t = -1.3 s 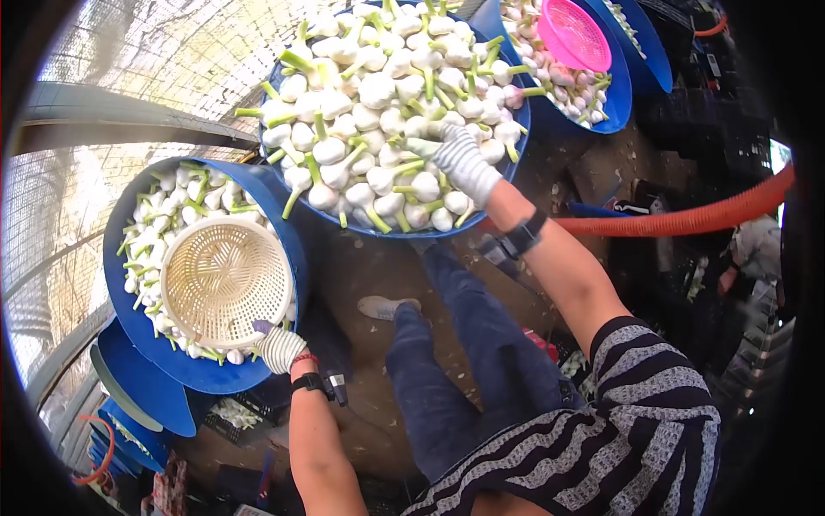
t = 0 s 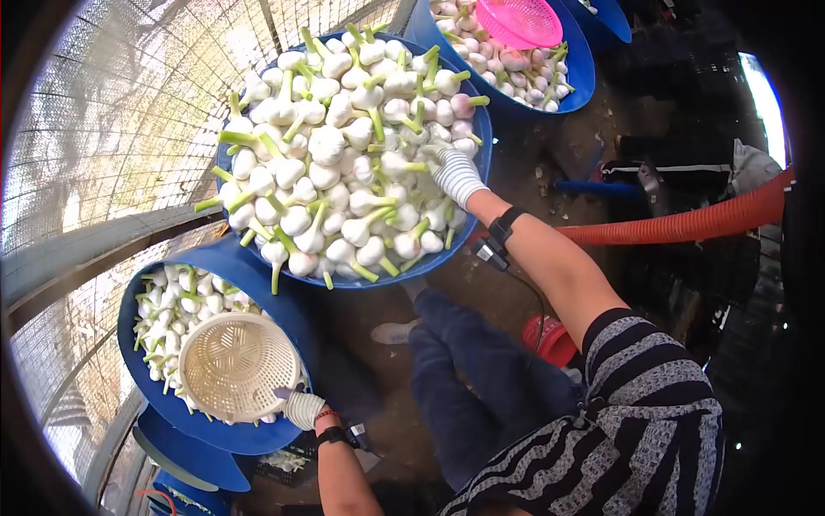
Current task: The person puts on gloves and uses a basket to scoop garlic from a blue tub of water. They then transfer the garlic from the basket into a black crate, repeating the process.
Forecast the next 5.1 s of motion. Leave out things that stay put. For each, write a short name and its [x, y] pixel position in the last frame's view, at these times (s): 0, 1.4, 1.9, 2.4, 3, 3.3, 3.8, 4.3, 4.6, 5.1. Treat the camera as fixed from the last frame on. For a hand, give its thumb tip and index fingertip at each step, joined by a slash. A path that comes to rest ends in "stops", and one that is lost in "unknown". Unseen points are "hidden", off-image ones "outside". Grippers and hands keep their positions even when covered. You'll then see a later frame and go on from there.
right hand: [431, 163]/[426, 149] [435, 110]/[434, 104] [451, 131]/[454, 126] [539, 281]/[542, 269] [425, 124]/[449, 95] [406, 101]/[417, 84] [323, 180]/[336, 141] [300, 243]/[288, 222] [307, 213]/[297, 206] [341, 210]/[319, 195]

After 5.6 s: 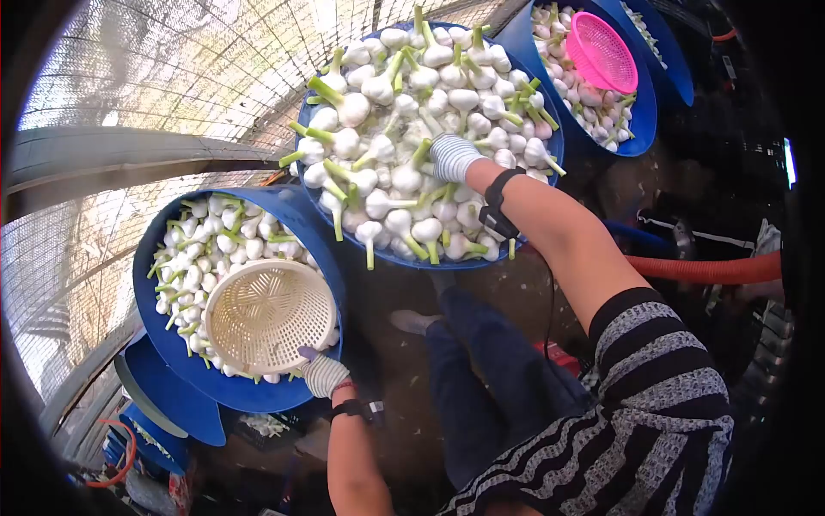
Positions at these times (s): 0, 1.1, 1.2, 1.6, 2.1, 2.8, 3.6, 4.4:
left hand: [297, 344]/[312, 358] [301, 345]/[315, 357] [299, 347]/[319, 353] [299, 345]/[317, 352] [302, 345]/[309, 350] [301, 344]/[294, 355] [301, 345]/[300, 352] [300, 344]/[301, 353]
right hand: [432, 175]/[432, 156] [368, 157]/[380, 149] [388, 126]/[387, 139] [459, 140]/[444, 147] [469, 156]/[446, 167] [468, 200]/[459, 187] [473, 189]/[467, 178] [487, 211]/[486, 195]

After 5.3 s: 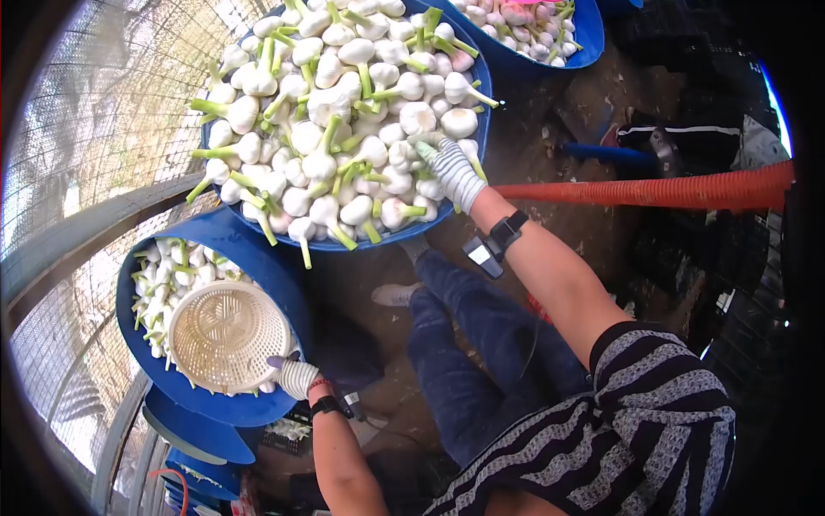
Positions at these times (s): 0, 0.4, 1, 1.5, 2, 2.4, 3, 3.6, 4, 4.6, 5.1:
right hand: [415, 146]/[411, 144] [483, 208]/[479, 191] [407, 146]/[411, 142] [478, 222]/[462, 197] [397, 180]/[397, 164] [306, 193]/[287, 160] [329, 84]/[323, 51] [399, 127]/[405, 84] [415, 155]/[421, 145] [333, 187]/[318, 167] [232, 197]/[216, 165]

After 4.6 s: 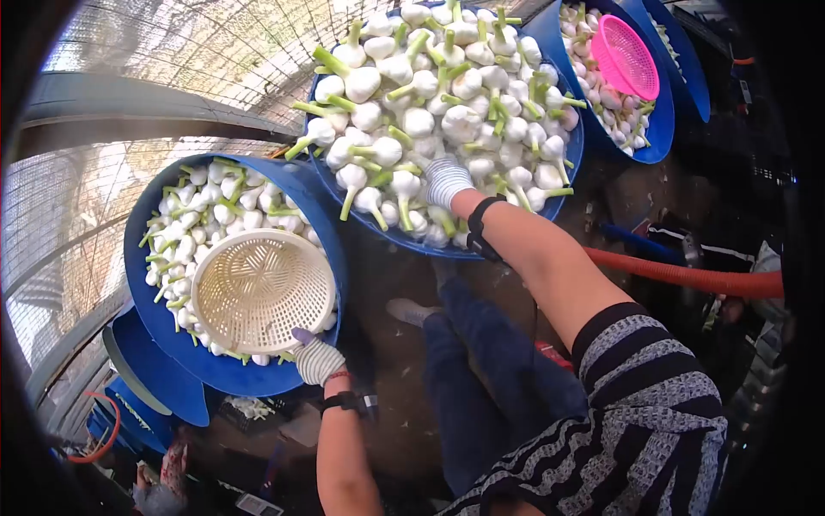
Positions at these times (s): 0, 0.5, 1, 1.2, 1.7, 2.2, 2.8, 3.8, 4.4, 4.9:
right hand: [426, 188]/[415, 164] [329, 154]/[323, 116] [384, 128]/[364, 107] [449, 128]/[444, 90] [491, 145]/[488, 111] [496, 178]/[494, 170] [486, 77]/[494, 65] [456, 120]/[459, 112] [464, 180]/[468, 171] [404, 170]/[396, 136]

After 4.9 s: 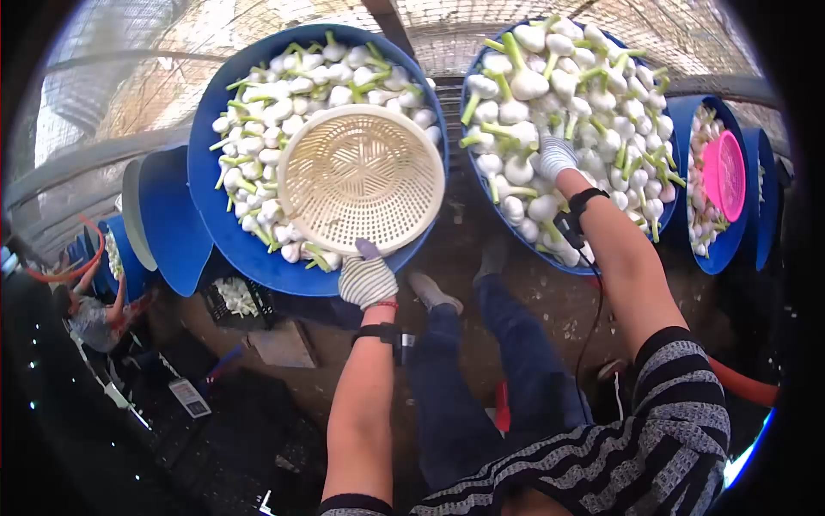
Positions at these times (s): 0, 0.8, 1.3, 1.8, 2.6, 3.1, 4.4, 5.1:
beige plastic basket: [361, 181] [361, 167] [153, 141] [275, 111] [388, 142] [403, 139] [353, 143] [355, 140]
left hand: [360, 238]/[363, 261] [317, 283]/[309, 274] [273, 268]/[248, 253] [268, 269]/[245, 254] [261, 196]/[261, 195] [316, 390]/[296, 378] [312, 249]/[305, 244] [374, 332]/[370, 320]
right hand: [531, 154]/[536, 123] [358, 193]/[350, 169] [149, 156]/[116, 180] [246, 163]/[183, 142] [386, 157]/[358, 111] [388, 132]/[378, 92] [333, 167]/[310, 136] [364, 307]/[364, 291]

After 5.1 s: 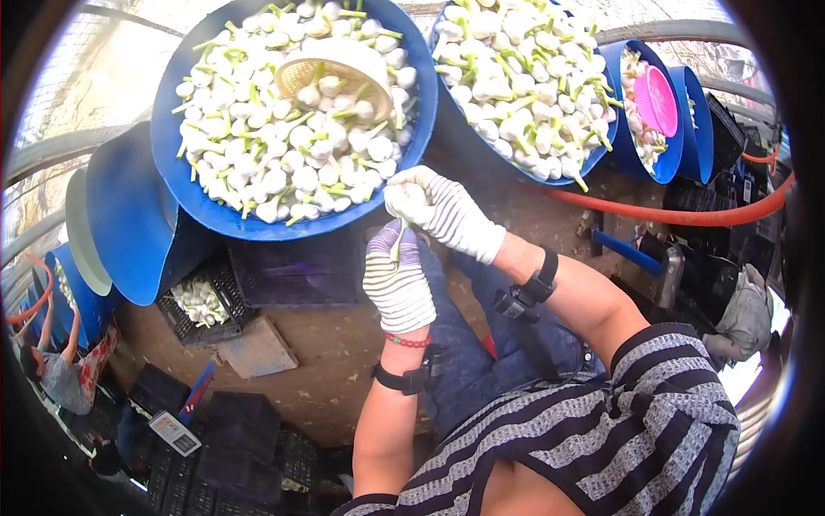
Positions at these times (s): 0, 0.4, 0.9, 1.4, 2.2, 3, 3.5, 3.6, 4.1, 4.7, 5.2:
white garlic bulb with stem: [405, 203] [472, 194] [471, 203] [442, 210] [406, 218] hidden hidden hidden hidden hidden hidden
left hand: [405, 234]/[397, 225] [471, 223]/[465, 212] [471, 230]/[463, 221] [441, 236]/[434, 229] [415, 247]/[407, 237] [241, 230]/[224, 223] [198, 204]/[205, 206] [198, 205]/[203, 206] [199, 206]/[201, 208] stops
right hand: [395, 202]/[389, 191] [488, 186]/[480, 185] [489, 202]/[482, 188] [462, 201]/[458, 196] [427, 216]/[424, 206] [310, 177]/[296, 148] [297, 162]/[302, 164] [297, 164]/[303, 164] [263, 130]/[251, 125] [239, 85]/[245, 85] [216, 57]/[224, 50]

